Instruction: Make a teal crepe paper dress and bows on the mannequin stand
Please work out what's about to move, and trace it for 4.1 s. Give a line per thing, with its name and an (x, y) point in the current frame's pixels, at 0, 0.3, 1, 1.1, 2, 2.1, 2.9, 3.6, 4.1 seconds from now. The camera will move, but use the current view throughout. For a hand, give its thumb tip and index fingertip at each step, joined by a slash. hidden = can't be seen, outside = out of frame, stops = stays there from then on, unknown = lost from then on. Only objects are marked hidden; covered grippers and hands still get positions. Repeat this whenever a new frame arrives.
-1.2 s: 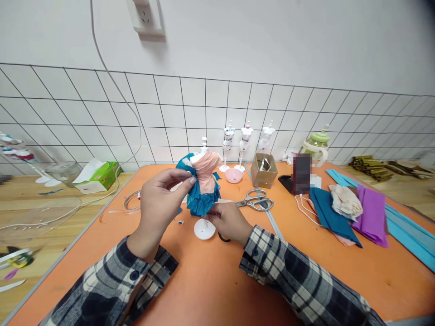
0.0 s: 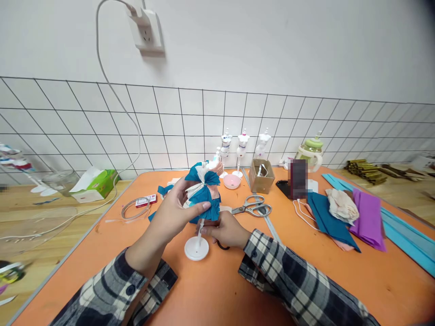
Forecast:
mannequin stand with teal and pink dress: (205, 195) (220, 178) (226, 169) stops
thin white tape roll: (135, 209) (135, 209) (135, 209) (135, 209) (130, 207) (129, 207) (166, 209) (203, 210) (200, 219)
teal crepe paper piece: hidden (201, 222) (209, 224) (209, 225) (212, 238) stops
left hand: (210, 200)/(203, 180) (185, 187)/(184, 181) (212, 220)/(210, 216) (211, 216)/(209, 216) (156, 204)/(156, 202) (142, 210)/(143, 204) unknown
right hand: (198, 232)/(195, 231) (215, 202)/(212, 204) (229, 189)/(226, 188) (229, 189)/(227, 188) (269, 198)/(264, 194) (275, 200)/(269, 195) (239, 212)/(233, 210) (219, 219)/(214, 210) (210, 230)/(208, 222)

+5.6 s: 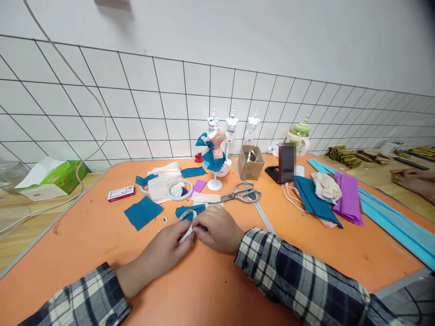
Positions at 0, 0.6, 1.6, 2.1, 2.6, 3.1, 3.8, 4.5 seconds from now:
thin white tape roll: (188, 225) (187, 221) (189, 217) (184, 212) (180, 203) (180, 203) (187, 212) (185, 212)
left hand: (192, 233)/(190, 241) (182, 235)/(189, 236) (193, 228)/(187, 235) (189, 225)/(188, 229) (185, 222)/(183, 221) (184, 219)/(183, 218) (189, 223)/(190, 217) (190, 222)/(184, 224)
right hand: (195, 229)/(195, 229) (192, 234)/(186, 224) (203, 221)/(202, 222) (204, 221)/(202, 220) (202, 212)/(206, 222) (195, 227)/(195, 203) (200, 217)/(198, 217) (201, 212)/(206, 224)

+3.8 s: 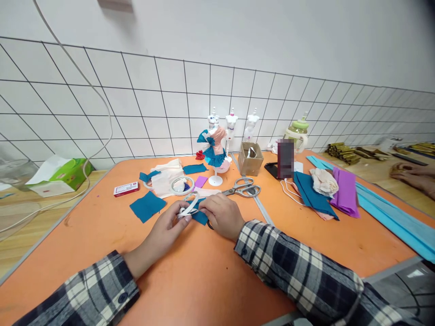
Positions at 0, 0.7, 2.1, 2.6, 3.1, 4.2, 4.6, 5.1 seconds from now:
thin white tape roll: (190, 205) (188, 205) (191, 207) (190, 206) (193, 215) (190, 238) (173, 205) (109, 182)
left hand: (191, 214)/(192, 210) (192, 214)/(187, 217) (195, 221)/(190, 227) (193, 218)/(192, 224) (199, 229)/(191, 235) (185, 264)/(190, 271) (155, 212)/(174, 213) (120, 185)/(122, 188)
right hand: (202, 209)/(200, 210) (202, 205)/(207, 216) (200, 215)/(210, 229) (199, 216)/(200, 212) (198, 229)/(198, 229) (202, 247)/(203, 248) (202, 209)/(199, 213) (245, 186)/(239, 177)

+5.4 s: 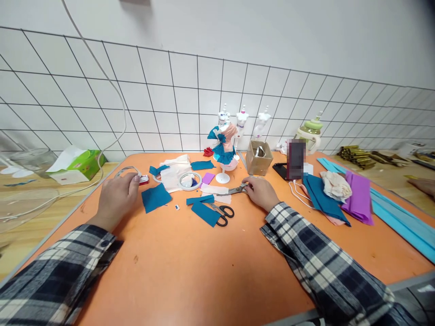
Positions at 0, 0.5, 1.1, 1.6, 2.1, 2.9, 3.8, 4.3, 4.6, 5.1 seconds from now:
thin white tape roll: (127, 175) (135, 174) (136, 175) stops

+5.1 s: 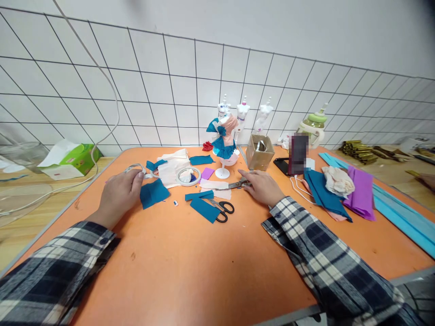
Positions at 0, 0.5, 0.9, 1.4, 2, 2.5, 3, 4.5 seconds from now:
thin white tape roll: (134, 171) (129, 167) (108, 168) (114, 175) (122, 184) stops
teal crepe paper piece: (205, 209) (205, 209) (202, 207) (204, 217) (208, 222) (199, 228) (197, 229) (201, 217)
pale pink crepe paper strip: (215, 185) (215, 185) (215, 185) (215, 185) (211, 188) (204, 195) (208, 196) (197, 195)
left hand: (141, 175)/(143, 177) (142, 173)/(142, 176) (125, 170)/(125, 174) (145, 180)/(143, 180) (204, 224)/(205, 223) (200, 223)/(204, 223) (196, 210)/(201, 199) (201, 228)/(203, 225)
right hand: (245, 185)/(239, 170) (240, 188)/(237, 180) (201, 216)/(210, 206) (207, 217)/(211, 209) (219, 186)/(218, 187) (207, 229)/(208, 220) (210, 238)/(202, 232) (209, 226)/(209, 228)

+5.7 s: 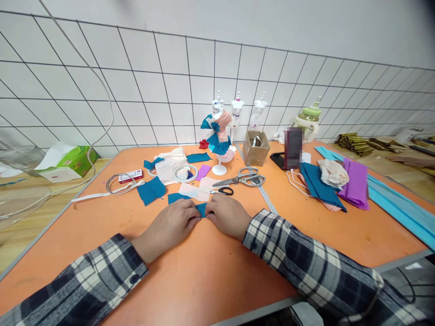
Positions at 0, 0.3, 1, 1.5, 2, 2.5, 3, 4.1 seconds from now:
teal crepe paper piece: (201, 210) (202, 210) (202, 210) (203, 212) (203, 213) (197, 219) (201, 218) (203, 217)
narrow teal crepe paper strip: (179, 197) (179, 197) (179, 197) (179, 197) (179, 197) (178, 192) (178, 187) (175, 188)
pale pink crepe paper strip: (194, 192) (194, 192) (194, 192) (194, 192) (194, 192) (192, 190) (192, 198) (200, 204)
left hand: (199, 217)/(200, 221) (198, 217)/(200, 219) (196, 215)/(199, 217) (196, 216)/(197, 219) (196, 214)/(197, 218) (190, 203)/(193, 202) (167, 193)/(174, 191) (201, 219)/(202, 218)

